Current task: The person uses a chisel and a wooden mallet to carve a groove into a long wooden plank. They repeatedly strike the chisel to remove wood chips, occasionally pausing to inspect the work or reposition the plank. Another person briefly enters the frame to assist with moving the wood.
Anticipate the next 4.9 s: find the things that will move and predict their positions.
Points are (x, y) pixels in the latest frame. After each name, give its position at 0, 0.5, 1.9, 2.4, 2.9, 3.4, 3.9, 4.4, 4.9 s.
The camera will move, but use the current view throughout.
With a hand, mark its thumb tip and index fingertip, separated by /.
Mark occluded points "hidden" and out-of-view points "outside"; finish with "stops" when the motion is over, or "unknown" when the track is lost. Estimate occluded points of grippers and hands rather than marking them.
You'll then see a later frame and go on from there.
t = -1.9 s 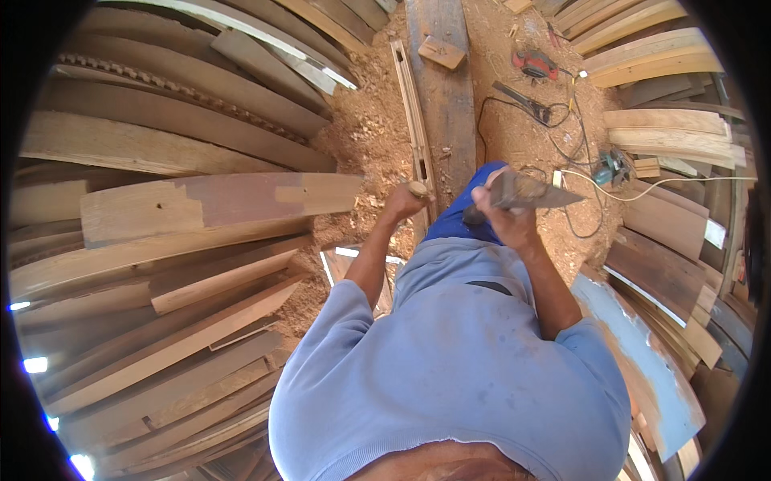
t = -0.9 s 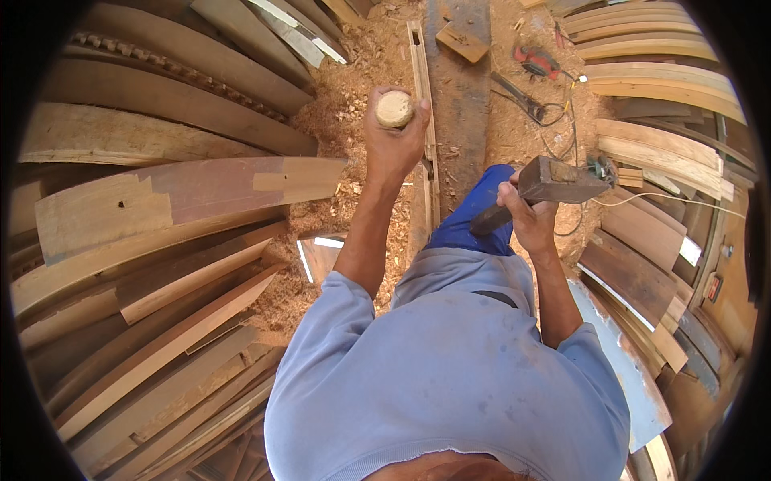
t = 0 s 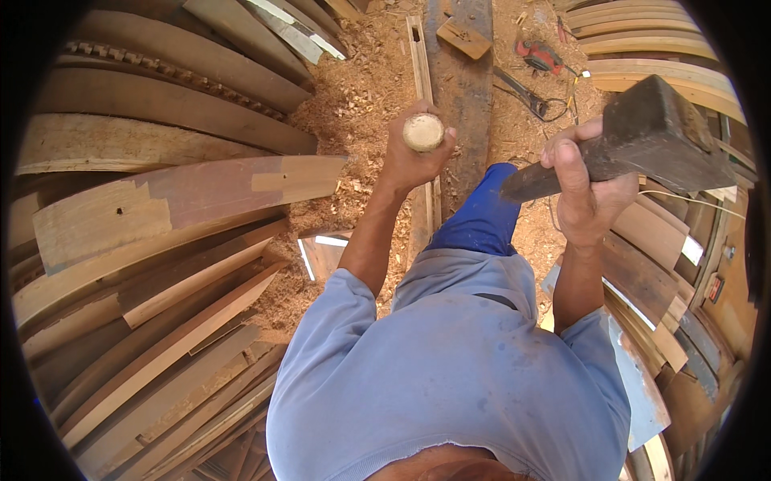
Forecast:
chisel with round wooden handle: (423, 132) (433, 147) (446, 230) (440, 184) (447, 271) (524, 243) (531, 267) (577, 232) (497, 151)
dark hatchet-shaped mallet: (626, 147) (539, 103) (623, 199) (524, 168) (582, 220) (580, 208) (541, 214) (584, 180) (483, 102)
long grooved plank with mortises: (425, 96) (425, 96) (425, 96) (425, 96) (425, 96) (425, 96) (425, 96) (427, 146) (398, 176)
left hand: (453, 134)/(442, 130) (462, 153)/(454, 144) (465, 222)/(458, 218) (461, 198)/(460, 180) (463, 282)/(461, 277) (549, 300)/(554, 304) (532, 273)/(546, 236) (454, 219)/(422, 204) (412, 228)/(388, 223)
right hand: (558, 144)/(569, 134) (528, 145)/(542, 113) (558, 207)/(566, 200) (499, 212)/(511, 189) (537, 232)/(543, 232) (549, 225)/(545, 220) (529, 241)/(521, 227) (575, 208)/(568, 192) (476, 122)/(479, 120)

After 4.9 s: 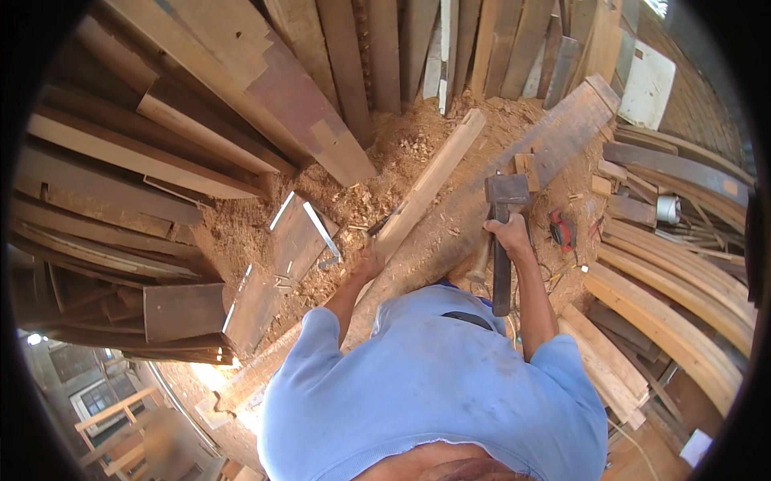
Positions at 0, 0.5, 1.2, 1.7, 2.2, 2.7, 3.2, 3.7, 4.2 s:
dark hatchet-shaped mallet: (504, 216) (488, 183) (505, 218) (498, 211) (410, 276) (358, 283) (339, 312) (326, 395) (333, 396)
long grooved plank with mortises: (407, 214) (399, 224) (453, 258) (394, 258) (292, 455) outside outside outside outside
left hand: (381, 256)/(368, 238) (374, 234)/(373, 245) (430, 273)/(437, 286) (374, 293)/(377, 290) (322, 460)/(307, 453) outside outside outside outside
right hand: (488, 224)/(491, 225) (474, 187)/(478, 186) (497, 228)/(509, 218) (480, 223)/(485, 230) (418, 287)/(429, 281) (370, 292)/(376, 282) (352, 316)/(354, 306) (337, 394)/(337, 390) (343, 398)/(340, 390)

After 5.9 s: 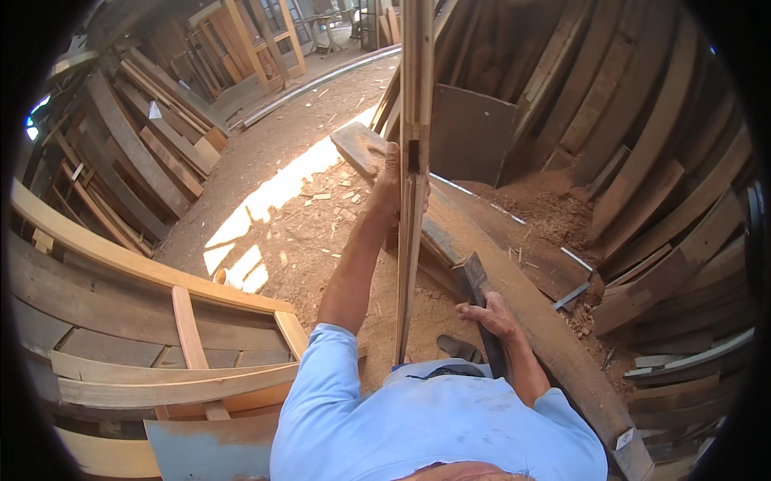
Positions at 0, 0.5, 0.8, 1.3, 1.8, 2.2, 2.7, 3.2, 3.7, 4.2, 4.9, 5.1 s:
dark hatchet-shaped mallet: (479, 298) (549, 324) (553, 329) (551, 324) (532, 390) (541, 383) (549, 393) (575, 381) (576, 374) stops
long grooved plank with mortises: (412, 192) (594, 261) (594, 282) (581, 288) (482, 260) (476, 256) (487, 259) (493, 266) stops
left hand: (388, 145)/(423, 179) (616, 217)/(609, 255) (581, 260)/(579, 247) (489, 296)/(509, 284) (454, 252)/(470, 245) (456, 245)/(466, 243) (482, 274)/(497, 256) (485, 331)/(487, 307) (516, 370)/(502, 385) (511, 374)/(509, 386) stops
right hand: (464, 309)/(464, 300) (562, 295)/(538, 280) (572, 305)/(559, 292) (560, 310)/(550, 312) (539, 375)/(532, 379) (546, 367)/(541, 372) (552, 378)/(549, 383) (570, 395)/(572, 396) (576, 382)/(573, 385) (574, 382)/(573, 383) stops

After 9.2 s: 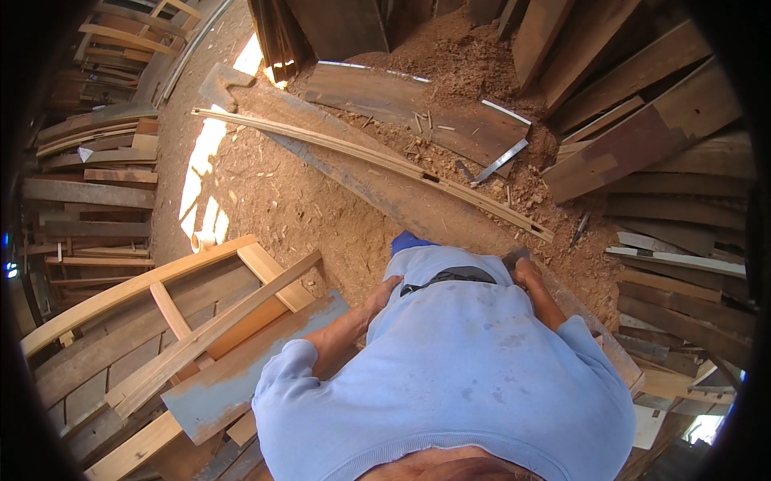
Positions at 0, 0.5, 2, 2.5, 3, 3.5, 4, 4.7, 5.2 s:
chisel with round wooden handle: hidden hidden (508, 211) (508, 212) (506, 207) (502, 202) (473, 229) stops
right hand: (512, 276)/(519, 273) (514, 277)/(518, 273) (499, 230)/(505, 218) (500, 231)/(504, 219) (497, 230)/(504, 217) (489, 222)/(499, 201) (616, 248)/(534, 130) outside (657, 280)/(655, 254)

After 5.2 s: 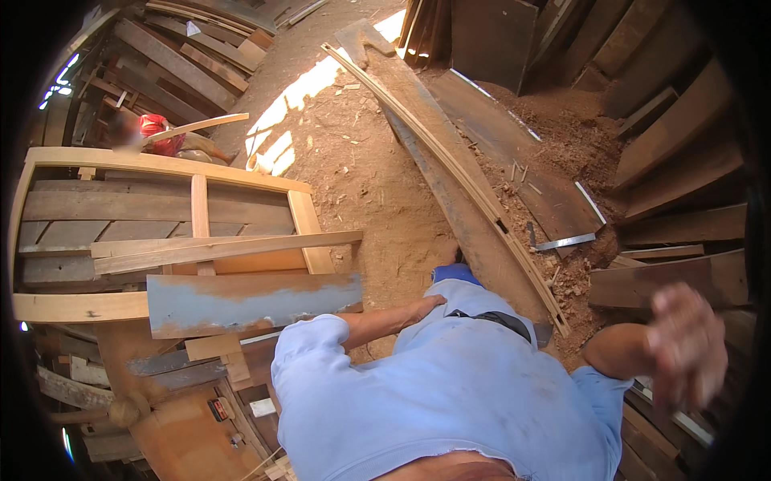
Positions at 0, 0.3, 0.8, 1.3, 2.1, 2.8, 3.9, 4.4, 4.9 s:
left hand: (445, 300)/(446, 308) (438, 302)/(441, 313) (425, 293)/(430, 303) (381, 281)/(387, 296) (376, 271)/(384, 279) (372, 271)/(380, 279) (388, 273)/(398, 283) (385, 275)/(396, 283) (377, 278)/(385, 289)
right hand: (674, 372)/(685, 347) (533, 270)/(552, 245) (518, 269)/(524, 255) (501, 255)/(522, 234) (463, 224)/(486, 202) (462, 231)/(484, 203) (473, 226)/(498, 198) (507, 239)/(523, 214) (488, 229)/(493, 223)

